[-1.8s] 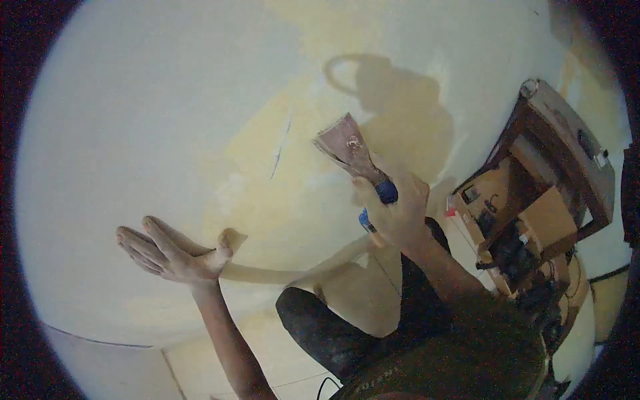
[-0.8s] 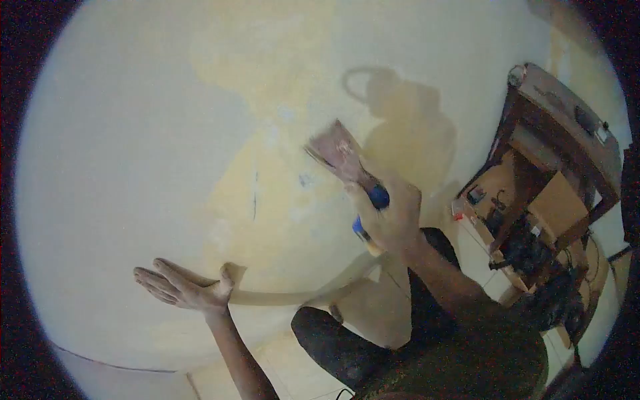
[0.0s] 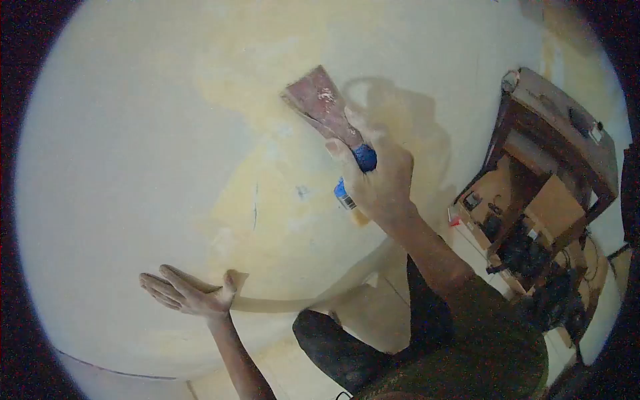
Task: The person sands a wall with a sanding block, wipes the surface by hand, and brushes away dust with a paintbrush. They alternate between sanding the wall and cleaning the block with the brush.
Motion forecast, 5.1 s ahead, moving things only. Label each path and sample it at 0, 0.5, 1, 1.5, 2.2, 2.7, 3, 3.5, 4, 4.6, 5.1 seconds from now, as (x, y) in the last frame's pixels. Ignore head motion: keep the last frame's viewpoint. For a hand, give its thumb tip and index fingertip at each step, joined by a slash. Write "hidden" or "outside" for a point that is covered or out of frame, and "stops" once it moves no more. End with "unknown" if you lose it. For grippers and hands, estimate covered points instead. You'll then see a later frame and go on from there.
bunch of metal scrapers and blue paintbrush: (341, 140) (326, 195) (333, 159) (363, 207) (345, 206) (356, 230) (356, 227) (330, 201) (365, 234) (354, 224) (351, 224)
left hand: (230, 269)/(158, 265) (207, 280)/(137, 274) unknown
right hand: (331, 150)/(347, 117) (313, 195)/(327, 159) (328, 173)/(340, 142) (356, 208)/(365, 187) (341, 216)/(351, 185) (351, 229)/(357, 210) (344, 223)/(352, 200) (327, 215)/(337, 191) (356, 234)/(363, 210) (347, 223)/(355, 203) (350, 233)/(353, 206)

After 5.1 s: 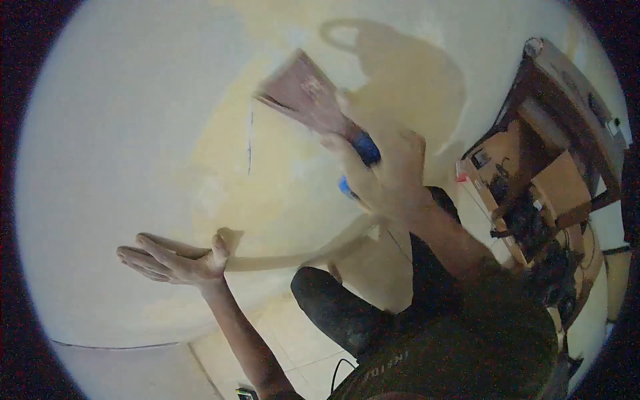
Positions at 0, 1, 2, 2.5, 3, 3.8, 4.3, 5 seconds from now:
bunch of metal scrapers and blue paintbrush: (338, 132) (375, 88) outside (376, 53) (355, 3) (403, 42) outside outside
left hand: (218, 232)/(137, 233) (222, 222)/(141, 221) (240, 212)/(160, 213) (245, 212)/(166, 214) (250, 215)/(172, 217) (223, 194)/(154, 201) (219, 195)/(151, 203) (221, 196)/(149, 205)
right hand: (337, 144)/(341, 107) (364, 100)/(379, 72) outside (361, 54)/(371, 28) (351, 22)/outside (401, 30)/(419, 18) outside outside

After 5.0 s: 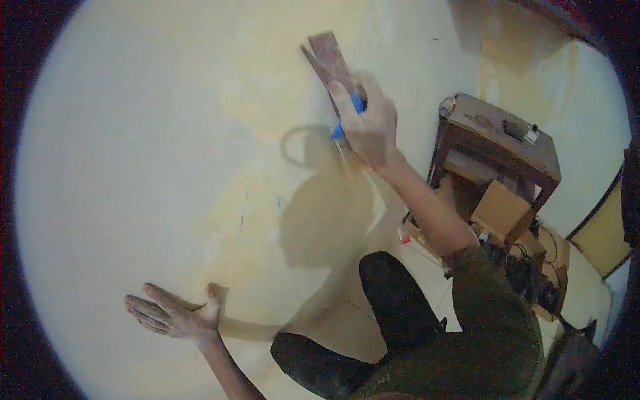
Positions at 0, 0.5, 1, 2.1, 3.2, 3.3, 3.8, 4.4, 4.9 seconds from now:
bunch of metal scrapers and blue paintbrush: (343, 100) (341, 145) (332, 111) (348, 127) (341, 160) (345, 163) (322, 123) (346, 106) (341, 165)
left hand: (205, 281)/(142, 282) (201, 281)/(137, 284) (205, 286)/(138, 285) (208, 287)/(146, 289) (207, 285)/(142, 286) (205, 288)/(141, 292) (203, 295)/(140, 299) (207, 285)/(141, 285) (201, 298)/(136, 301)
right hand: (339, 106)/(351, 97) (333, 130)/(342, 126) (327, 111)/(339, 101) (340, 126)/(352, 119) (332, 154)/(342, 144) (337, 158)/(345, 145) (315, 126)/(330, 110) (340, 91)/(348, 90) (332, 148)/(343, 139)

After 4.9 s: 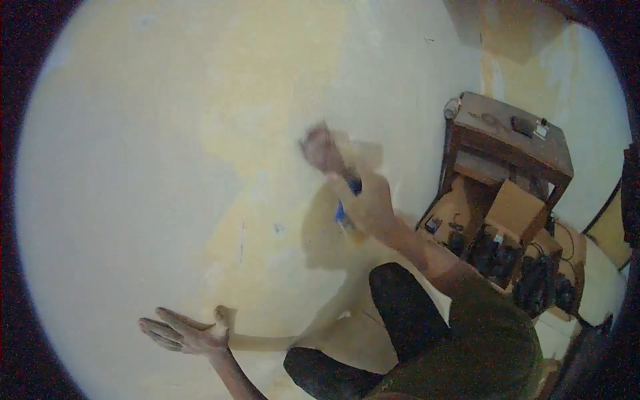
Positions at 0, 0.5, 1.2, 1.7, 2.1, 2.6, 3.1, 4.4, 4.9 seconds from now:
bunch of metal scrapers and blue paintbrush: (339, 180) (320, 141) (314, 141) (335, 205) (330, 185) (333, 181) (365, 295) (345, 334) (346, 332)
left hand: (214, 305)/(154, 307) (213, 295)/(153, 299) (215, 298)/(157, 301) (213, 296)/(156, 300) (214, 295)/(155, 299) (224, 301)/(166, 303) (205, 177)/(149, 123) (344, 178)/(313, 127) (353, 293)/(354, 269)
right hand: (329, 165)/(341, 154) (316, 138)/(327, 124) (302, 133)/(317, 122) (321, 189)/(333, 173) (313, 179)/(328, 171) (326, 185)/(334, 165) (362, 289)/(356, 303) (335, 329)/(329, 338) (334, 327)/(326, 333)

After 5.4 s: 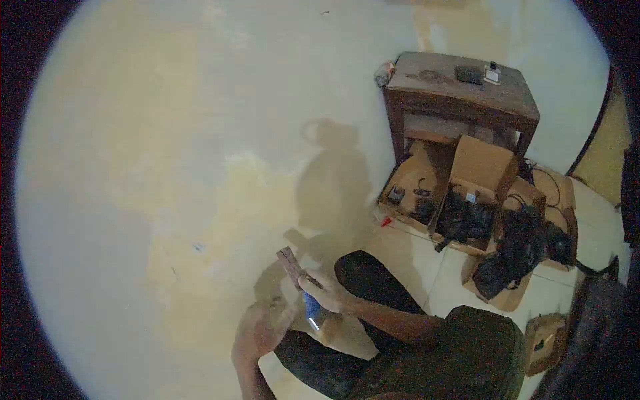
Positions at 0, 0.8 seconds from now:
bunch of metal scrapers and blue paintbrush: (306, 290) (262, 303)
left hand: (292, 313)/(280, 301) (237, 290)/(249, 283)
right hand: (299, 280)/(296, 283) (297, 317)/(293, 284)

